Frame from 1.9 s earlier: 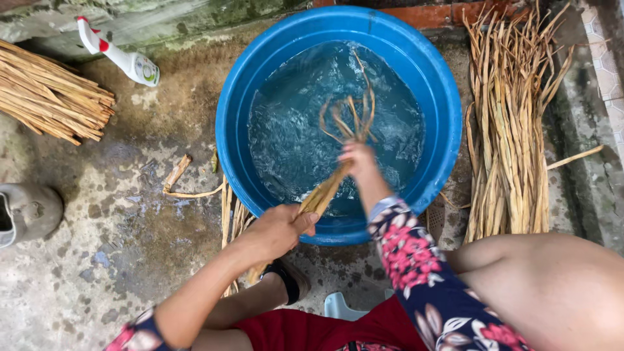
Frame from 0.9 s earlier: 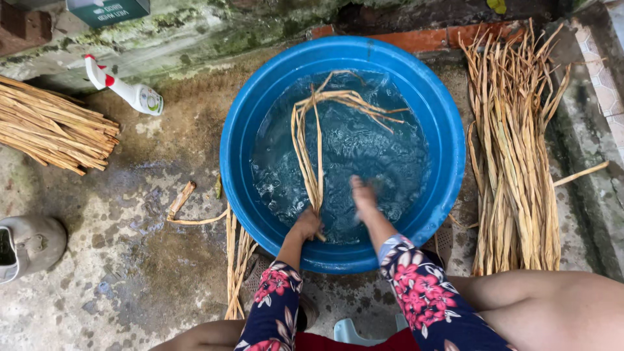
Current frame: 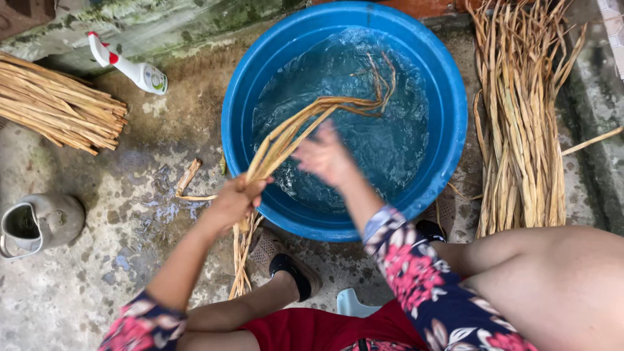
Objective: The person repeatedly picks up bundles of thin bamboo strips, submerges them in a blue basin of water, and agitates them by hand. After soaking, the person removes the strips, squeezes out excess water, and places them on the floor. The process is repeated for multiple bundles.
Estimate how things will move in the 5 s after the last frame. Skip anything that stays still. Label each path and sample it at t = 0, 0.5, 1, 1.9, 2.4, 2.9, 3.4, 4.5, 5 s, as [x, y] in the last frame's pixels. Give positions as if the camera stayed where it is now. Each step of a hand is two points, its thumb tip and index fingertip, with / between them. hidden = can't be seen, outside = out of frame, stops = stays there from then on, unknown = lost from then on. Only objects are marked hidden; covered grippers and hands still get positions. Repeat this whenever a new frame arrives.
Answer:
bundle of tan strips: [304, 119] [352, 150] [336, 108] [351, 154] [225, 93] [278, 78] [289, 80] [297, 78] [342, 5]
left hand: [263, 188]/[270, 193] [290, 191]/[284, 198] [302, 178]/[299, 173] [321, 205]/[314, 227] [244, 125]/[257, 120] [266, 69]/[302, 81] [287, 82]/[317, 99] [324, 146]/[315, 124] [307, 145]/[300, 104]
right hand: [339, 125]/[317, 131] [395, 103]/[384, 107] [311, 176]/[319, 163] [361, 103]/[355, 110] [276, 137]/[279, 143] [316, 127]/[326, 139] [316, 113]/[330, 127] [309, 98]/[305, 118] [377, 53]/[370, 61]

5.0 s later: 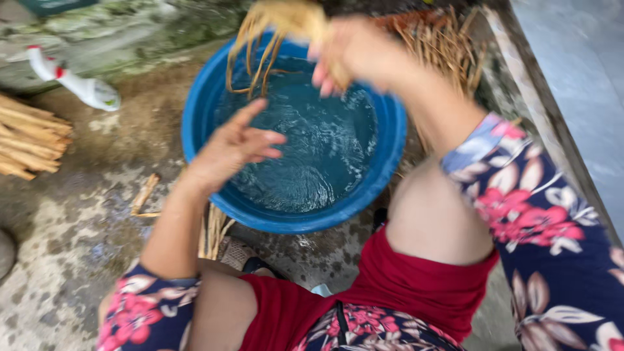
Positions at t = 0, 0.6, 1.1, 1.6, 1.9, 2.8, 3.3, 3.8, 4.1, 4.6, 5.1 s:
bundle of tan strips: [291, 20] [463, 139] [458, 135] hidden hidden hidden hidden hidden hidden hidden hidden
bundle of tan strips: [214, 232] [214, 232] [214, 232] [214, 232] [214, 232] [168, 204] [199, 218] [69, 200] [115, 183] [215, 199] [215, 199]
left hand: [269, 135]/[260, 103] [242, 132]/[245, 120] [149, 132]/[155, 115] [133, 243]/[130, 234] [219, 232]/[198, 227] [186, 211]/[178, 205] [211, 217]/[201, 222] [98, 195]/[83, 193] [167, 162]/[139, 144] [180, 166]/[175, 166] [195, 220]/[179, 233]
right hand: [324, 54]/[318, 62] [479, 176]/[480, 176] [482, 186]/[492, 179] [385, 100]/[370, 75] [377, 119]/[365, 98] [398, 120]/[388, 101] [375, 127]/[367, 106] [364, 124]/[354, 102] [363, 118]/[351, 96] [398, 118]/[387, 98] [418, 121]/[408, 104]

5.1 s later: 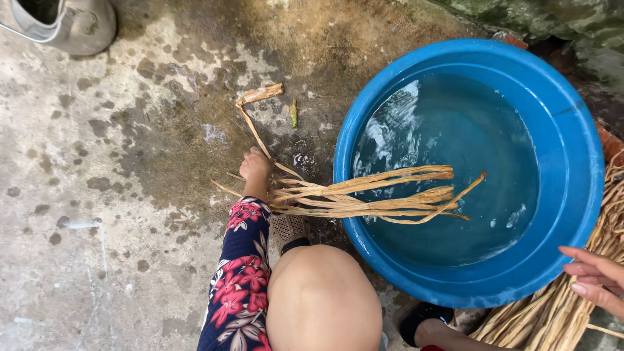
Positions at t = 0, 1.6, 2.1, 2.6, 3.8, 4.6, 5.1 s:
bundle of tan strips: [351, 197] [351, 197] [351, 197] [351, 197] [392, 196] [390, 211] [386, 234]

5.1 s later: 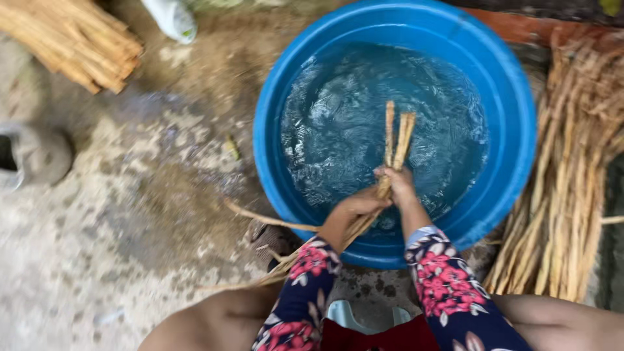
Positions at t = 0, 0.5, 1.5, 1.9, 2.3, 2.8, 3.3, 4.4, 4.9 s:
bundle of tan strips: [351, 229] [360, 206] [390, 205] [377, 196] [378, 207] [376, 162] [313, 167] [387, 119] [387, 137]
left hand: [394, 195]/[392, 185] [366, 133]/[377, 149] [389, 143]/[402, 148] [363, 129]/[392, 142] [403, 174]/[402, 179] [388, 137]/[390, 123] [346, 139]/[354, 114] [376, 145]/[377, 149] [372, 204]/[369, 200]
right hand: [373, 154]/[372, 155] [403, 118]/[386, 123] [391, 125]/[400, 120] [357, 125]/[367, 114] [380, 151]/[379, 156] [440, 102]/[448, 90] [377, 144]/[387, 130] [360, 161]/[358, 166] [375, 174]/[373, 179]

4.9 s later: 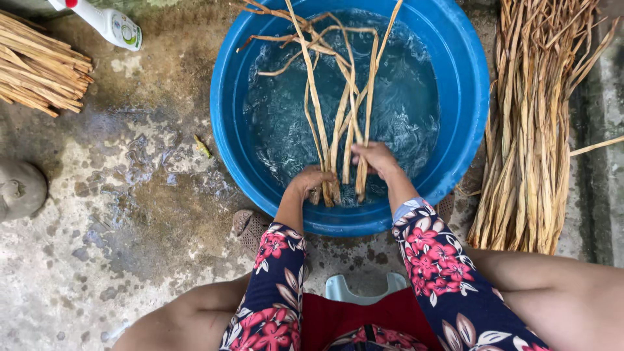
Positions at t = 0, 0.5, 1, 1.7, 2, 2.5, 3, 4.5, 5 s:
bundle of tan strips: [343, 102] [344, 105] [348, 108] [346, 96] [347, 116] [303, 114] [329, 163] [308, 93] [315, 132]
left hand: [345, 173]/[344, 170] [350, 155]/[346, 153] [350, 171]/[349, 168] [359, 172]/[353, 177] [347, 189]/[328, 193] [244, 172]/[239, 193] [254, 216]/[248, 214] [280, 179]/[267, 203] [213, 177]/[211, 195]
right hand: [343, 143]/[343, 148] [338, 159]/[336, 157] [338, 161]/[339, 160] [328, 135]/[331, 141] [330, 128]/[331, 133] [358, 109]/[339, 117] [389, 101]/[379, 104] [256, 146]/[264, 143] [415, 87]/[403, 92]

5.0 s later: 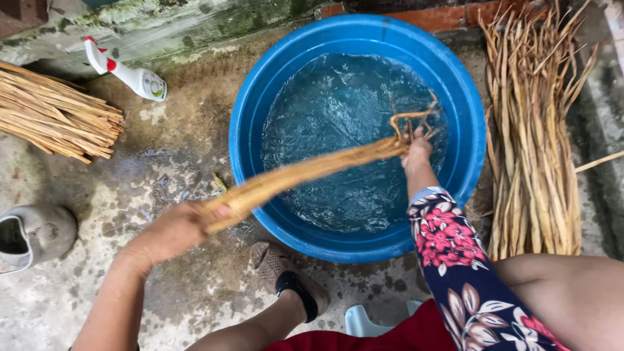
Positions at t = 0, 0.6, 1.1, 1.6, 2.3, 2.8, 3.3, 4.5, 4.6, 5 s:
bundle of tan strips: [327, 164] [338, 149] [305, 126] [351, 171] [343, 112] [339, 112] [357, 158] [368, 127] [374, 125] [382, 123]
left hand: [237, 210]/[233, 227] [317, 223]/[308, 238] [250, 195]/[240, 224] [303, 228]/[302, 239] [310, 184]/[300, 183] [348, 200]/[338, 201] [301, 206]/[299, 226] [328, 201]/[324, 198] [338, 207]/[331, 202] [407, 205]/[402, 195]
right hand: [416, 117]/[406, 122] [326, 146]/[325, 154] [404, 124]/[386, 130] [360, 136]/[359, 137] [338, 159]/[346, 151] [321, 177]/[326, 172] [416, 111]/[405, 117] [323, 183]/[324, 183] [330, 191]/[332, 195] [371, 174]/[372, 184]

